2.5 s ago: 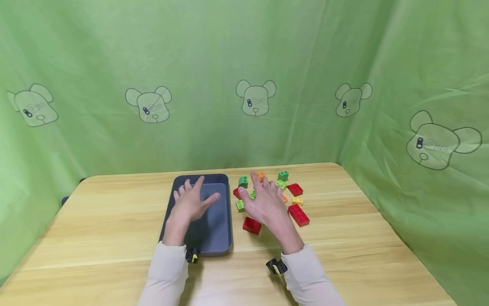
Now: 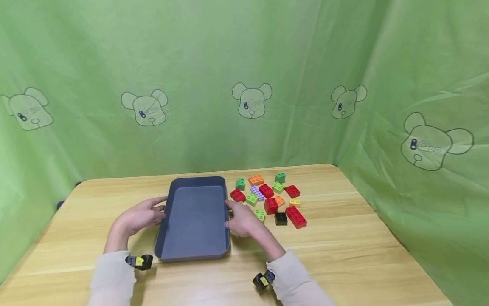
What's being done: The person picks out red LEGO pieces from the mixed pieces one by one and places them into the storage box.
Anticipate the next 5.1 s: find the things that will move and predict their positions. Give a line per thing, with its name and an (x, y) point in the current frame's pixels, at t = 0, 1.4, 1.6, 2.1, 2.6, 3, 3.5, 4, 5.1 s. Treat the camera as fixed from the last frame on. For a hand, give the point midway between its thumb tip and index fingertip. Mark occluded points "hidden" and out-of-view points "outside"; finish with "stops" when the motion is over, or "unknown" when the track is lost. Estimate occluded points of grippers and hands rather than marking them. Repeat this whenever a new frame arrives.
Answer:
tall square red LEGO brick: (270, 207) (270, 207) (270, 207) (270, 207) (270, 207) (268, 207) (269, 203) (269, 199) (256, 194)
right hand: (238, 212) (238, 212) (237, 208) (261, 183) (274, 184) (279, 196) (281, 203) (280, 202) (266, 192)

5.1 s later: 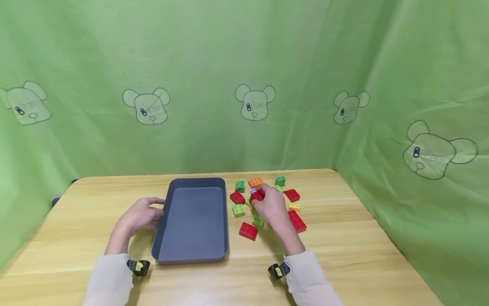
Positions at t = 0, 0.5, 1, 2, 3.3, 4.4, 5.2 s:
tall square red LEGO brick: (258, 197) (234, 188) (199, 174) (184, 188) (182, 193) (185, 196) (185, 196)
right hand: (266, 194) (243, 186) (212, 176) (198, 191) (197, 194) (241, 180) (245, 193)

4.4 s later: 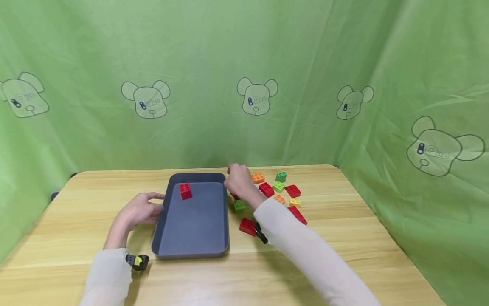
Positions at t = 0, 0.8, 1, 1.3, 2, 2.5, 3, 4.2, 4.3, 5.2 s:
red LEGO brick with curved end: (235, 196) hidden hidden hidden hidden (228, 179) (209, 173) hidden hidden (206, 190)
right hand: (242, 176) (246, 189) (246, 190) (246, 190) (247, 191) (243, 180) (224, 173) (219, 186) stops

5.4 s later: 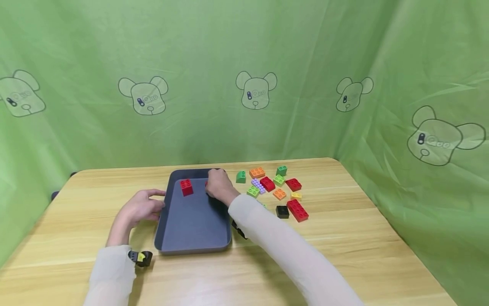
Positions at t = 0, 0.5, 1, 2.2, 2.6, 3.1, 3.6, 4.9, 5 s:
low wide red LEGO brick: (293, 184) (293, 184) (293, 184) (293, 184) (290, 183) (290, 183) (290, 183) (265, 168) (257, 169)
right hand: (223, 185) (224, 175) (256, 161) (306, 177) (304, 181) (304, 182) (304, 181) (276, 169) (269, 169)

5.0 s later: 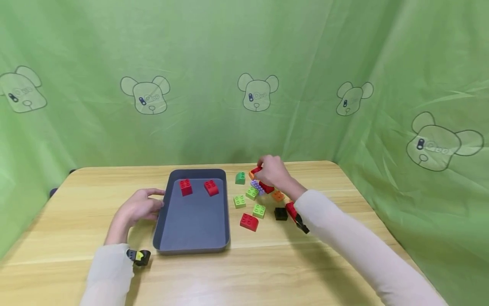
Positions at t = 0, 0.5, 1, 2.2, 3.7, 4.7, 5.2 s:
low wide red LEGO brick: (257, 170) (223, 176) (195, 190) (177, 203) (174, 207) (182, 205) (182, 205)
right hand: (269, 171) (238, 179) (210, 191) (193, 200) (190, 202) (255, 164) (274, 173)

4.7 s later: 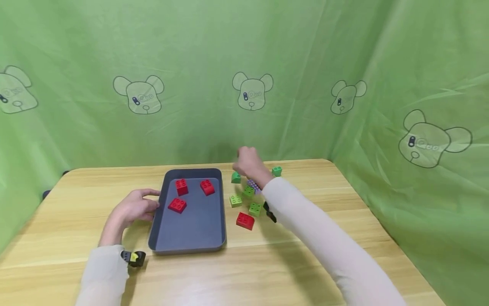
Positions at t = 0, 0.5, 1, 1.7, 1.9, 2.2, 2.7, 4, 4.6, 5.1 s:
rectangular red LEGO brick: (262, 184) (262, 184) (260, 182) (258, 180) (257, 180) (257, 180) (257, 176) (223, 179) (208, 184) (203, 194)
right hand: (250, 163) (270, 172) (271, 177) (271, 179) (270, 180) (271, 181) (270, 176) (234, 182) (220, 186) (217, 196)

